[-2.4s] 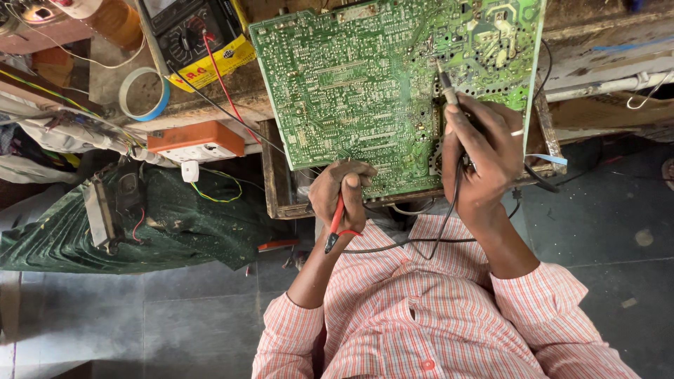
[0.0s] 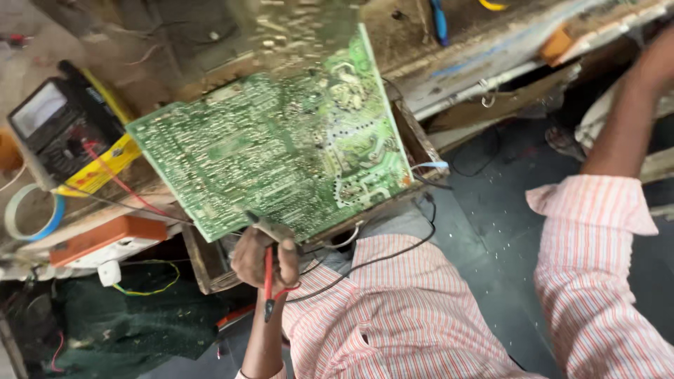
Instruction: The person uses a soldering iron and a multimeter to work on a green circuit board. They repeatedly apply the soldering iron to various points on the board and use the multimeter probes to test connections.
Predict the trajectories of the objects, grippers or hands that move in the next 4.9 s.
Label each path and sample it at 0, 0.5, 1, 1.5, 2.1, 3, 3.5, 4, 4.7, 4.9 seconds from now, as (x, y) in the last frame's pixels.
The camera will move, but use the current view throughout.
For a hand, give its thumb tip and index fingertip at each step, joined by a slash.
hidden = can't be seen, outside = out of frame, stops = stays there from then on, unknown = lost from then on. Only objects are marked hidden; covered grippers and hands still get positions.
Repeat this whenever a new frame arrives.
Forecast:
black-handled soldering iron: hidden hidden hidden (632, 26) (463, 72) (443, 89) (449, 96) (448, 95) (447, 122) (447, 118)
red multimeter probe: (269, 278) (264, 275) (265, 275) (266, 276) (278, 273) (286, 273) stops
grey multimeter probe with black tip: (270, 227) (260, 226) (261, 226) (262, 225) (281, 221) (290, 219) stops
left hand: (283, 233)/(281, 234) (281, 231)/(279, 231) (282, 229)/(281, 228) (281, 228)/(281, 230) (292, 228)/(288, 232) (301, 230)/(294, 234) stops

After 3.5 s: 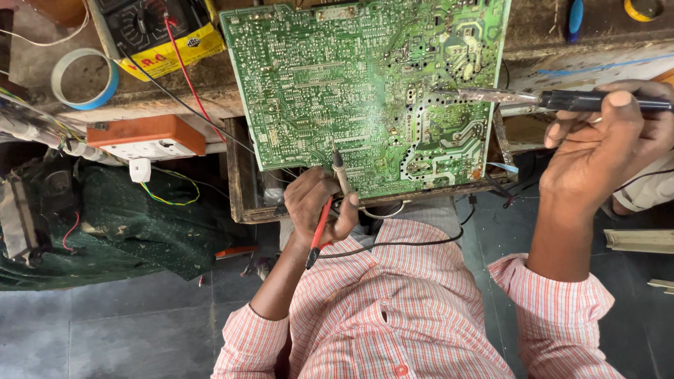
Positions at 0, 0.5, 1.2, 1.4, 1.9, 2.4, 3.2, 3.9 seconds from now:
black-handled soldering iron: (548, 100) (547, 99) (543, 127) (543, 123) (534, 115) (533, 116) (527, 120) (597, 109)
right hand: (619, 102)/(613, 107) (616, 105)/(606, 113) (594, 146)/(607, 132) (597, 140)/(615, 130) (586, 136)/(580, 129) (586, 134)/(578, 129) (579, 141)/(568, 139) (646, 138)/(631, 132)

